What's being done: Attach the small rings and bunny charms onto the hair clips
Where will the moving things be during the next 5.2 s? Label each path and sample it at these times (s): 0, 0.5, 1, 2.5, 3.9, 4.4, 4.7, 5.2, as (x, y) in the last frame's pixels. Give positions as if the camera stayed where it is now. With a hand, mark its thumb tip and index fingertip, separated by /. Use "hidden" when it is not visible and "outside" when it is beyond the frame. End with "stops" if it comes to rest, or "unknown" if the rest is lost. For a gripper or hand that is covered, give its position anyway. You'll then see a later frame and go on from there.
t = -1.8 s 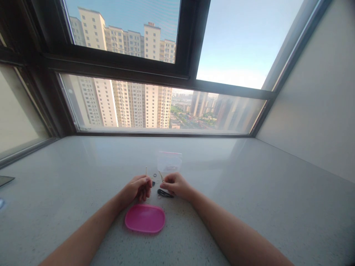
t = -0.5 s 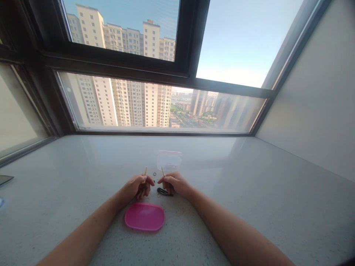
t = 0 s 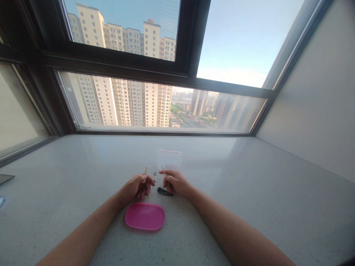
beige hair clip: (145, 171) (146, 172) (148, 171) (148, 179) (149, 172) (150, 173) (151, 173) (148, 171)
left hand: (147, 177)/(154, 185) (147, 177)/(152, 186) (150, 178)/(158, 177) (154, 185)/(153, 183) (152, 178)/(153, 182) (152, 179)/(154, 182) (152, 179)/(154, 184) (151, 177)/(153, 180)
right hand: (166, 178)/(159, 174) (164, 180)/(163, 181) (163, 176)/(157, 173) (161, 179)/(162, 181) (162, 180)/(159, 183) (162, 184)/(158, 182) (162, 182)/(157, 182) (161, 183)/(159, 186)

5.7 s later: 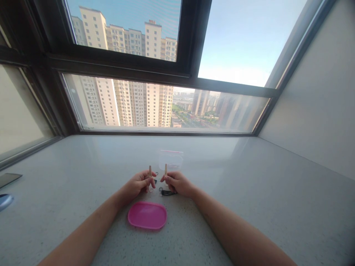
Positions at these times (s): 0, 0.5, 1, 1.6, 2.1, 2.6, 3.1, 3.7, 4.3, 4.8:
beige hair clip: (150, 171) (151, 170) (153, 171) (153, 171) (154, 171) (155, 171) (154, 170) (160, 175) (160, 176) (158, 178)
beige hair clip: (166, 170) (164, 171) (163, 171) (163, 170) (163, 171) (163, 170) (164, 170) (160, 173) (161, 175) (159, 178)
left hand: (154, 178)/(156, 177) (154, 178)/(154, 184) (154, 177)/(153, 184) (154, 177)/(155, 184) (153, 177)/(153, 184) (153, 177)/(152, 185) (153, 176)/(153, 184) (159, 181)/(161, 184) (156, 179)/(160, 185) (155, 179)/(157, 182)
right hand: (164, 177)/(162, 182) (164, 177)/(163, 185) (165, 178)/(164, 185) (165, 178)/(164, 184) (165, 178)/(164, 185) (165, 178)/(164, 185) (165, 177)/(164, 184) (160, 182)/(162, 191) (160, 185)/(160, 174) (164, 179)/(158, 179)

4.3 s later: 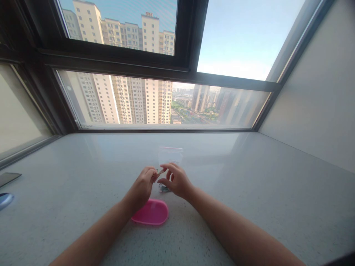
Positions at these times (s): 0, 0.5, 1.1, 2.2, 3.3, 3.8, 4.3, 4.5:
black snap hair clip: (154, 178) (154, 178) (154, 178) (154, 178) (151, 178) (151, 169) (150, 169) (148, 170)
black snap hair clip: (165, 189) (165, 189) (165, 189) (165, 189) (166, 175) (164, 172) stops
left hand: (156, 176)/(159, 181) (154, 176)/(157, 179) (152, 173)/(155, 169) (145, 173)/(145, 170) (146, 177)/(146, 178) (148, 170)/(147, 171) (149, 169)/(146, 166) (146, 167)/(143, 166)
right hand: (159, 181)/(159, 171) (163, 176)/(158, 176) (163, 179)/(162, 183) (166, 173)/(166, 174) (170, 168)/(169, 171) (166, 175)/(166, 162) (166, 178)/(164, 165) (165, 179)/(165, 172)

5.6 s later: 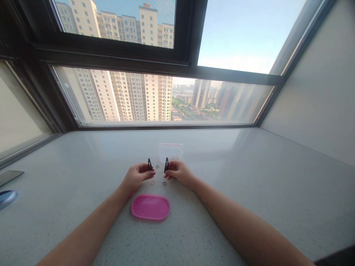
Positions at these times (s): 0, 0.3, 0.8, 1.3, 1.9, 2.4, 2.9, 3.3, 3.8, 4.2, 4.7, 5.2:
right hand: (165, 173)/(166, 170) (165, 173)/(165, 172) (164, 174)/(164, 176) stops

